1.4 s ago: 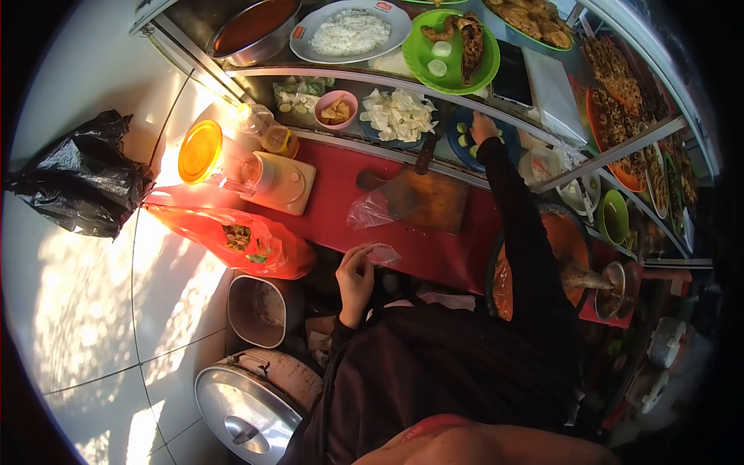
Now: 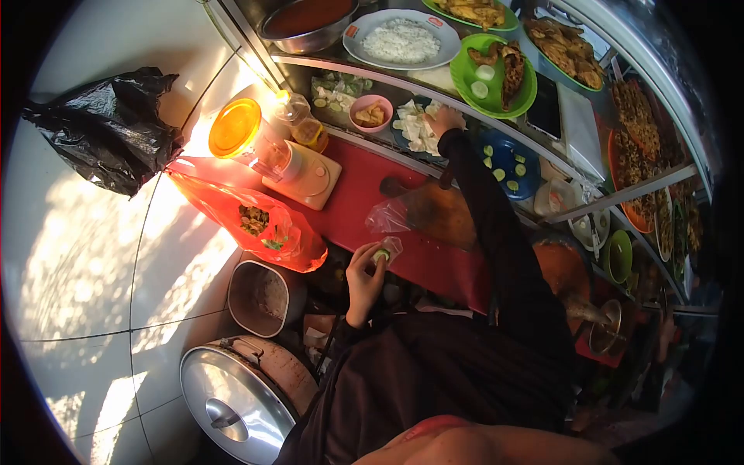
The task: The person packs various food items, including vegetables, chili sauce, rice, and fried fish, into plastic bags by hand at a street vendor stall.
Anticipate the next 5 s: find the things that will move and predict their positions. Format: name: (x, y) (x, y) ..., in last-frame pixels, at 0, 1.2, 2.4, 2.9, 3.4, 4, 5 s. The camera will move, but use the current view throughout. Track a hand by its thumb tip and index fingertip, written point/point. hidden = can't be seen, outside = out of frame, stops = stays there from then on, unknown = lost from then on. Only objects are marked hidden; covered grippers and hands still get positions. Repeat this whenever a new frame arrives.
small clear plastic bag: (387, 249) (388, 257) (334, 283) (330, 306) (315, 329) (328, 337) (326, 327)
white cabbage piece: (431, 113) (382, 199) (330, 282) (329, 307) (317, 329) (329, 336) (326, 327)
left hand: (380, 259)/(381, 243) (377, 259)/(379, 242) (331, 292)/(325, 272) (323, 312)/(316, 293) (312, 343)/(298, 328) (328, 347)/(316, 330) (326, 338)/(314, 320)
right hand: (425, 118)/(443, 105) (395, 204)/(387, 193) (340, 286)/(332, 274) (317, 301)/(314, 294) (257, 227)/(257, 224) (257, 208)/(256, 202) (280, 228)/(278, 221)

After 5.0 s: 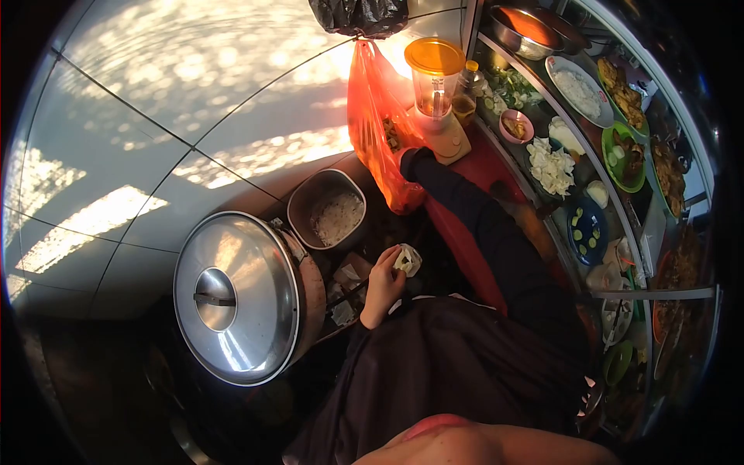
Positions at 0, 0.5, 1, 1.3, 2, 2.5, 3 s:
small clear plastic bag: (407, 260) (411, 254) (408, 242) (409, 255) (414, 236) (444, 217) (475, 220)
white cabbage piece: (407, 260) (411, 254) (408, 242) (409, 255) (414, 237) (443, 222) hidden
green basil sprig: hidden hidden hidden hidden (393, 134) (442, 155) (472, 215)
left hand: (399, 271)/(401, 248) (402, 264)/(405, 242) (400, 254)/(404, 231) (400, 264)/(404, 243) (404, 247)/(409, 225) (437, 219)/(443, 201) (475, 221)/(486, 211)
right hand: (398, 161)/(397, 155) (389, 137)/(394, 135) (385, 144)/(387, 140) (385, 155)/(385, 152) (392, 128)/(398, 125) (452, 158)/(446, 153) (481, 228)/(482, 220)

